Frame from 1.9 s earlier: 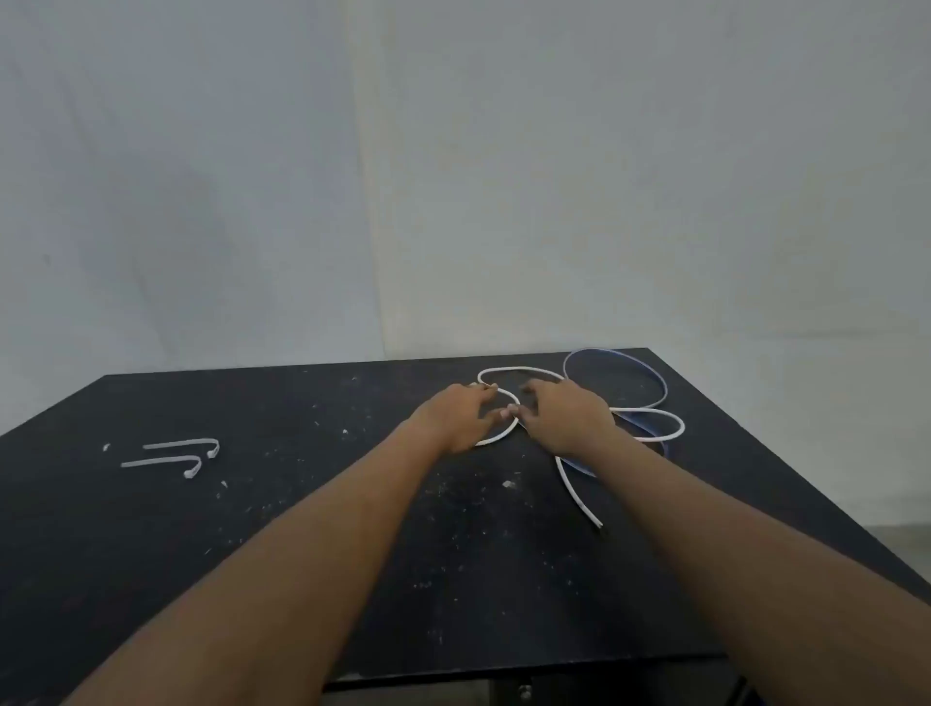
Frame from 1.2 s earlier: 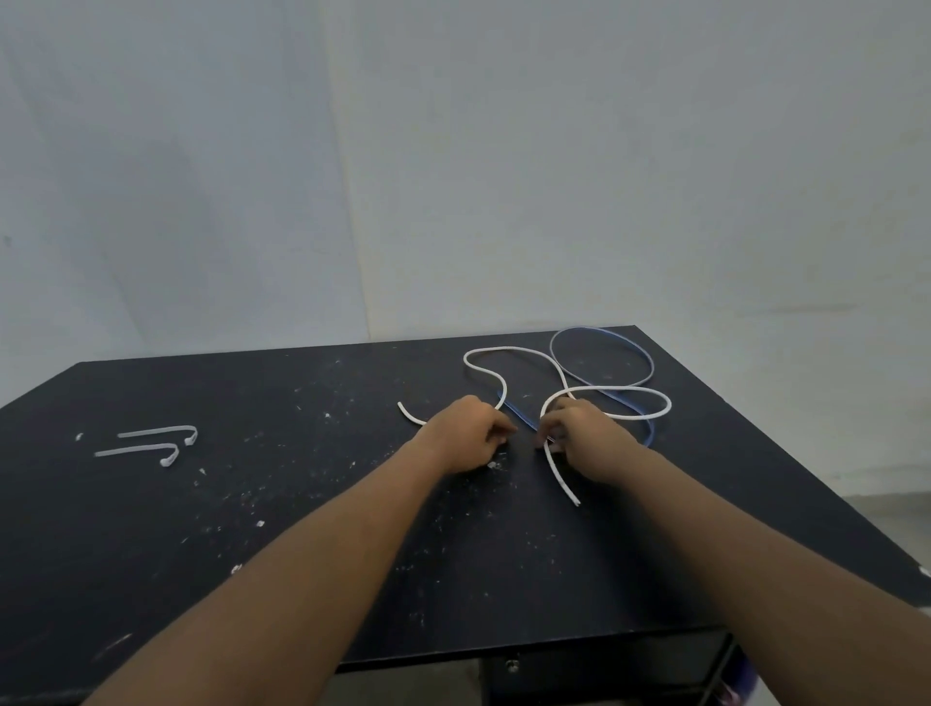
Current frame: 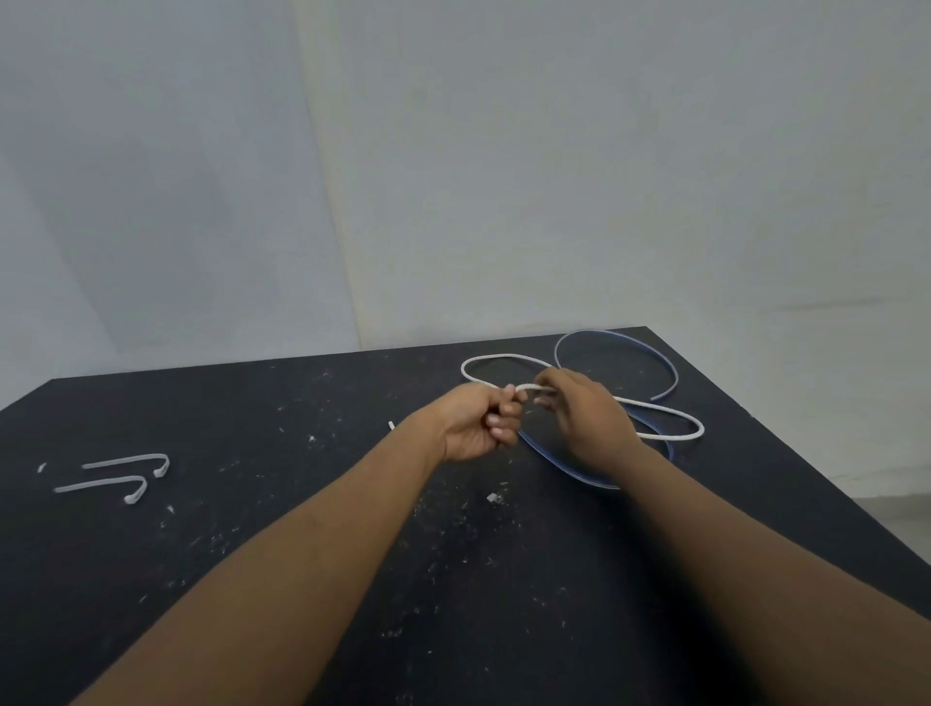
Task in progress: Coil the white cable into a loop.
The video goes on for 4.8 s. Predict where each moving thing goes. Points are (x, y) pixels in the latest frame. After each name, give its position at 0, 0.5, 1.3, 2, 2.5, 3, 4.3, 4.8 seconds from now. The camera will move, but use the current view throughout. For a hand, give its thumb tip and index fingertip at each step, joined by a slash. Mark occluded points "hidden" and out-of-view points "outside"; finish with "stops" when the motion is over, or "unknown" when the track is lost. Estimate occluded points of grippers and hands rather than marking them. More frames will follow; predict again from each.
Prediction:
white cable: (541, 384) (533, 365) (505, 384) (509, 387) (508, 387) (527, 312) (499, 398) (465, 301)
left hand: (514, 397)/(524, 401) (497, 346)/(520, 351) (460, 313)/(481, 327) (511, 346)/(519, 353) (494, 327)/(490, 333) (421, 272)/(431, 275) (494, 333)/(498, 337) (409, 285)/(408, 279)
right hand: (548, 395)/(540, 392) (559, 381)/(532, 361) (543, 375)/(530, 378) (526, 327)/(526, 335) (558, 326)/(542, 330) (599, 341)/(583, 345) (521, 318)/(501, 313) (553, 313)/(536, 316)

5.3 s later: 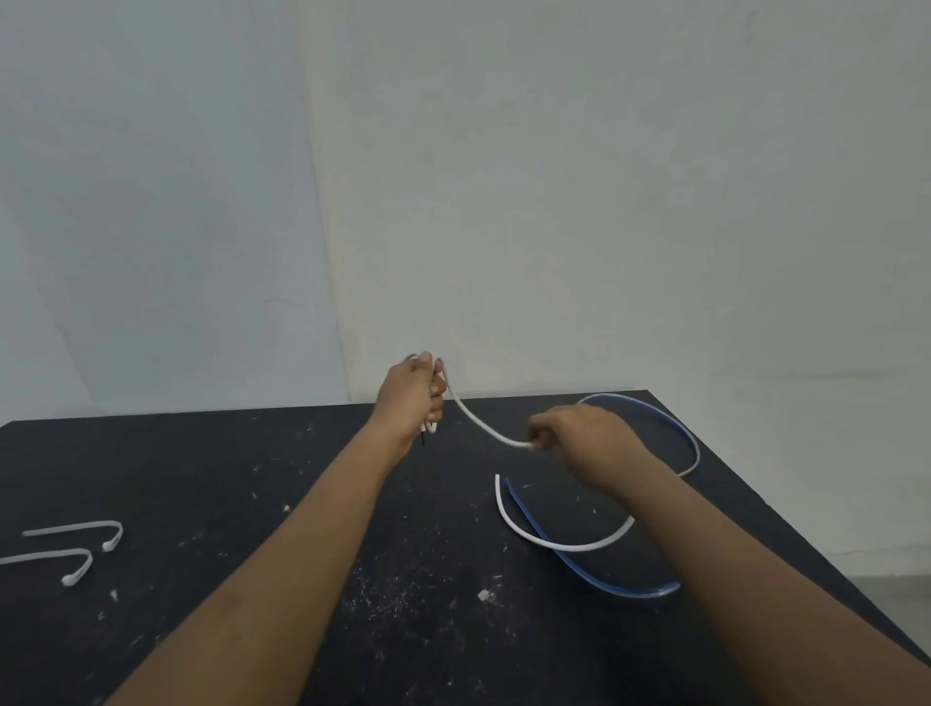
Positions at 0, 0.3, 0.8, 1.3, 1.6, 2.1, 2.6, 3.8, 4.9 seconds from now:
white cable: (473, 416) (486, 488) (484, 473) (491, 465) (455, 411) (449, 407) (451, 416) (486, 459) (488, 426)
left hand: (425, 355)/(439, 372) (479, 388)/(487, 421) (482, 430)/(485, 448) (488, 408)/(492, 428) (434, 366)/(445, 378) (409, 359)/(425, 370) (424, 376)/(457, 381) (479, 396)/(479, 420) (451, 375)/(468, 401)
right hand: (545, 434)/(536, 440) (479, 455)/(479, 457) (518, 403)/(504, 407) (529, 386)/(521, 394) (563, 394)/(549, 384) (518, 443)/(503, 431) (479, 420)/(500, 439) (494, 399)/(495, 397) (520, 398)/(512, 379)

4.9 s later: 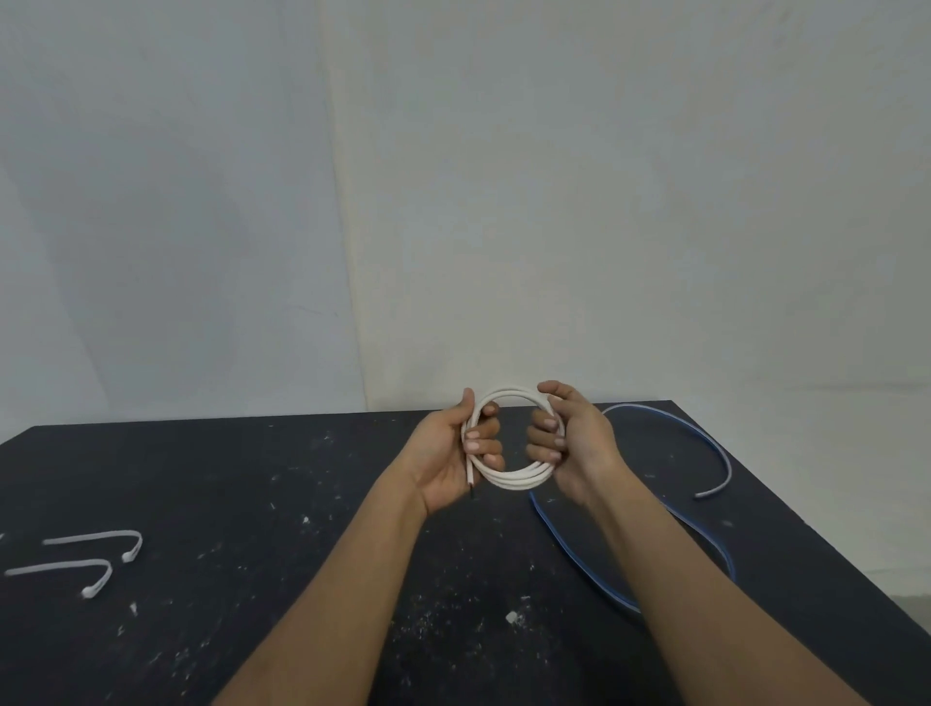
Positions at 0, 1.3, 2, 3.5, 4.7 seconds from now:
white cable: (515, 440) (500, 438) (502, 429) (502, 434) (487, 446)
left hand: (477, 386)/(495, 414) (466, 386)/(484, 406) (458, 385)/(474, 400) (462, 380)/(486, 406) (448, 397)/(455, 420)
right hand: (547, 411)/(539, 391) (542, 410)/(536, 410) (551, 394)/(538, 396) (523, 388)/(518, 392) (522, 408)/(512, 403)

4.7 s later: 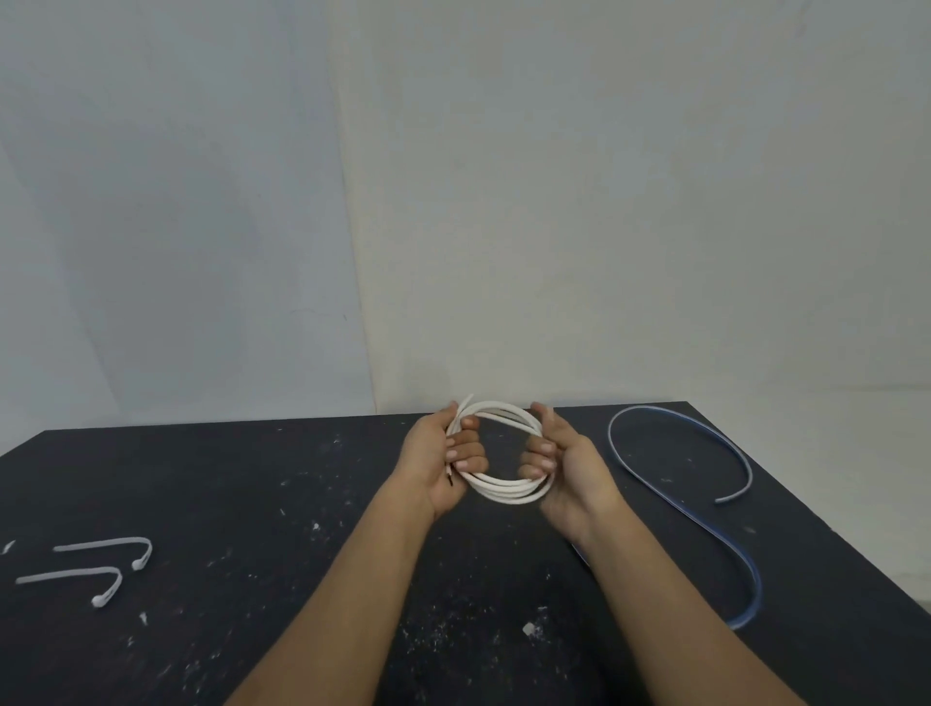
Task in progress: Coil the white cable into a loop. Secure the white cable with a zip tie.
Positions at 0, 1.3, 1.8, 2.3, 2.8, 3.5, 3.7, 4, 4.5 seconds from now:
white cable: (502, 451) (500, 451) (495, 456) (480, 470) (475, 475) (324, 484) (238, 488) (120, 514) (2, 551)
white zip tie: (83, 572) (83, 572) (83, 572) (83, 572) (83, 572) (83, 572) (83, 572) (83, 572) (35, 587)
left hand: (461, 401)/(469, 425) (455, 405)/(471, 427) (463, 394)/(469, 430) (465, 398)/(468, 439) (444, 414)/(473, 445) (286, 429)/(301, 468) (191, 435)/(215, 470) (50, 461)/(92, 493) outside
right hand: (537, 412)/(527, 407) (524, 412)/(518, 416) (510, 393)/(502, 400) (473, 417)/(467, 413) (474, 417)/(468, 418) (362, 423)/(348, 420) (311, 458)/(285, 459) (215, 517)/(172, 506) (114, 579)/(84, 582)

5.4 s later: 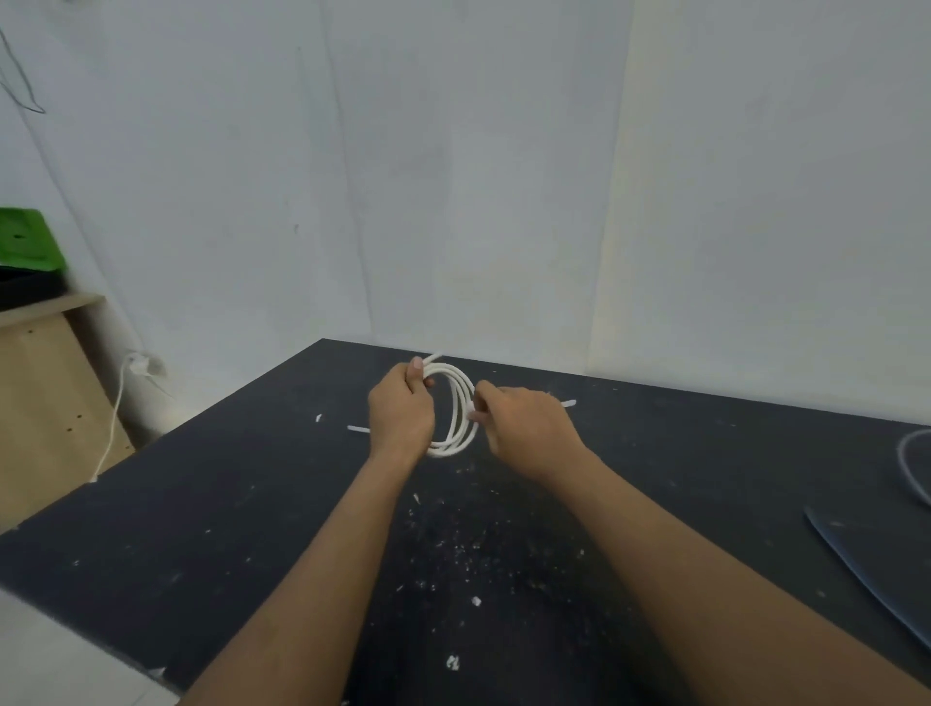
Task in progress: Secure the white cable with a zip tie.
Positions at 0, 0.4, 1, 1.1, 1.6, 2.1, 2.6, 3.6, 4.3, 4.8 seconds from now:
white cable: (442, 409) (568, 443) (656, 480) (664, 480) (690, 478) (689, 493) (699, 479) (715, 488) (702, 491) (738, 518)
white zip tie: (564, 405) (589, 416) (814, 482) (822, 487) (727, 425) (726, 429) (732, 421) (746, 417) (743, 439) (771, 441)
left hand: (409, 354)/(428, 385) (547, 381)/(553, 419) (648, 408)/(650, 438) (654, 407)/(656, 439) (685, 411)/(683, 447) (693, 415)/(686, 451) (666, 396)/(671, 428) (684, 404)/(695, 438) (687, 421)/(711, 440) (721, 432)/(741, 453)
right hand: (471, 407)/(485, 404) (584, 414)/(584, 410) (689, 449)/(680, 448) (690, 437)/(681, 438) (718, 444)/(708, 440) (710, 459)/(717, 460) (709, 415)/(705, 417) (720, 418)/(721, 438) (716, 399)/(731, 422) (720, 378)/(719, 397)

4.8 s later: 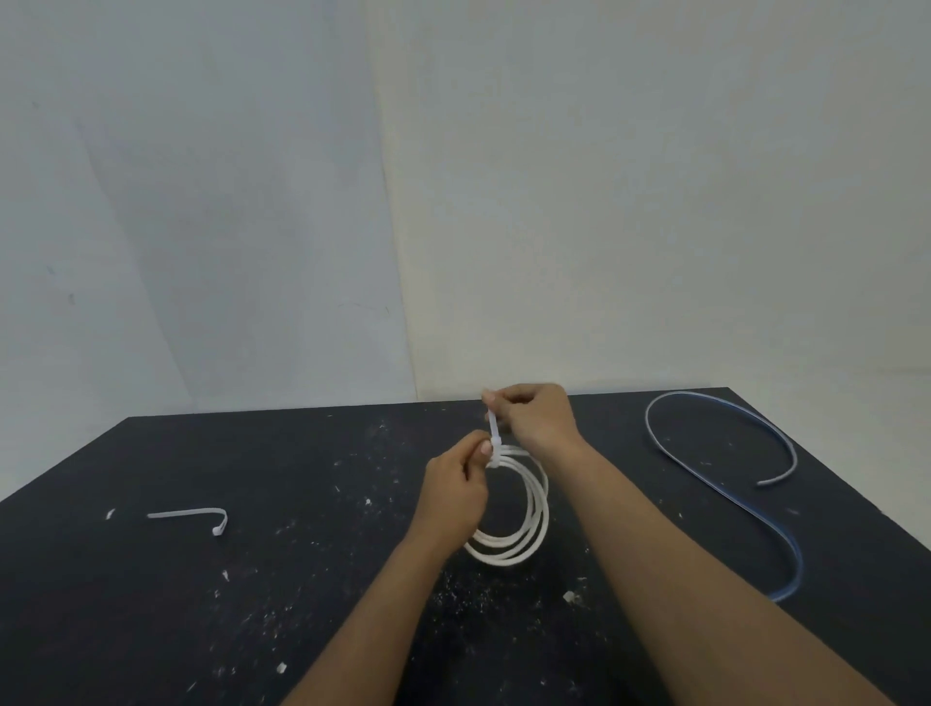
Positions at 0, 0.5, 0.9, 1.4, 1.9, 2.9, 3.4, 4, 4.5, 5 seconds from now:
white cable: (506, 507) (509, 498) (512, 508) (483, 478) (463, 457) (394, 456) (374, 466) (375, 466) stops
white zip tie: (496, 438) (482, 419) (481, 415) (447, 453) (421, 434) (364, 434) (342, 446) (340, 448) (341, 448) (319, 442)
left hand: (485, 436)/(503, 450) (482, 417)/(489, 456) (486, 430)/(483, 466) (436, 439)/(472, 454) (416, 440)/(436, 438) (359, 440)/(374, 445) (348, 456)/(339, 457) (347, 458)/(331, 472) (333, 459)/(331, 474) (370, 438)/(374, 442)
right hand: (478, 389)/(482, 406) (468, 398)/(466, 422) (470, 409)/(470, 432) (512, 428)/(491, 421) (502, 446)/(503, 434) (412, 434)/(420, 437) (387, 443)/(405, 445) (398, 457)/(407, 457) (399, 455)/(405, 447) (426, 451)/(427, 443)

